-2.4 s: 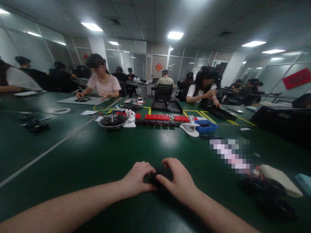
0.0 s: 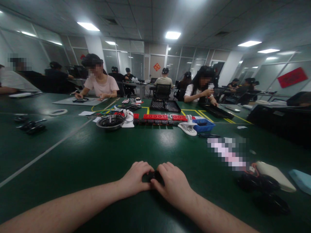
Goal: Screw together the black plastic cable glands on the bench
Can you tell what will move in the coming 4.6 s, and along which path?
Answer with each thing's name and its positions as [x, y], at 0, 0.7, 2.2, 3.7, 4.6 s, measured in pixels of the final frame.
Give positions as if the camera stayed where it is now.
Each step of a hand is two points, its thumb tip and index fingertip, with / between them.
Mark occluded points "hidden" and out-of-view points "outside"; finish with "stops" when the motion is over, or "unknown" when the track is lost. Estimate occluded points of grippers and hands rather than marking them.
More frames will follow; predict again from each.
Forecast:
right hand: [204, 179]/[207, 176] [212, 182]/[198, 179] [208, 179]/[199, 174] [203, 177]/[207, 167] [206, 180]/[204, 177]

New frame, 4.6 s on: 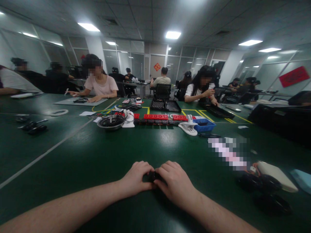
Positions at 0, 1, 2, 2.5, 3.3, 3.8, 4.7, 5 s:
right hand: [206, 180]/[205, 176] [213, 180]/[199, 177] [201, 181]/[206, 175] [207, 182]/[199, 171] [211, 182]/[197, 171] [204, 178]/[209, 173] [208, 180]/[205, 173] [211, 180]/[201, 171]

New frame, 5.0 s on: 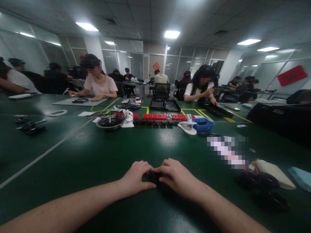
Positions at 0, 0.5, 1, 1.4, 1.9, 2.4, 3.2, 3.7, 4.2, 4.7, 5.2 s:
right hand: [210, 179]/[200, 170] [213, 178]/[200, 170] [204, 177]/[209, 169] [201, 182]/[210, 173] [205, 180]/[208, 174] [211, 179]/[199, 170] [208, 174]/[205, 164] [200, 181]/[207, 171] [205, 181]/[202, 173] [211, 183]/[197, 177] [204, 178]/[204, 164]

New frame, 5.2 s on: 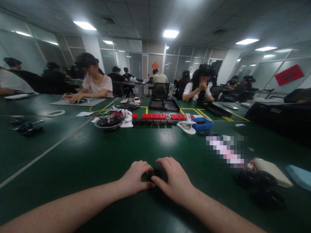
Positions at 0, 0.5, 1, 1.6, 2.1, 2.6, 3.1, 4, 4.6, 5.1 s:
right hand: [203, 177]/[203, 164] [201, 179]/[205, 173] [207, 181]/[199, 175] [208, 180]/[198, 172] [201, 179]/[205, 172] [206, 179]/[200, 174] [210, 179]/[197, 178] [201, 179]/[207, 172] [207, 180]/[200, 173] [211, 177]/[196, 175]

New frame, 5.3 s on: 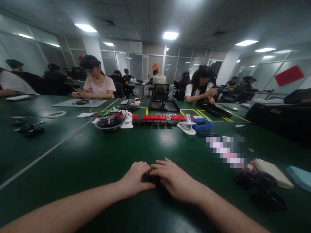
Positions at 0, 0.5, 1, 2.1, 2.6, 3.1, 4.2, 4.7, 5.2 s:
black plastic cable gland: [152, 179] [155, 176] [153, 176] [150, 178] [152, 177] [154, 176] [153, 181] [151, 190] [152, 190]
right hand: [212, 179]/[196, 175] [203, 176]/[206, 166] [201, 181]/[203, 173] [209, 182]/[196, 178] [205, 174]/[204, 164] [201, 179]/[206, 174] unknown

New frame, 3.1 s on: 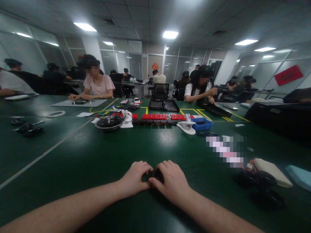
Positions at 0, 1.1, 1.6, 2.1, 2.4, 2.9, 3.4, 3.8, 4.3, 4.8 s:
black plastic cable gland: [154, 175] [153, 181] [151, 189] [152, 189] [152, 187] [153, 181] [156, 179] [163, 177] [162, 176] [157, 179]

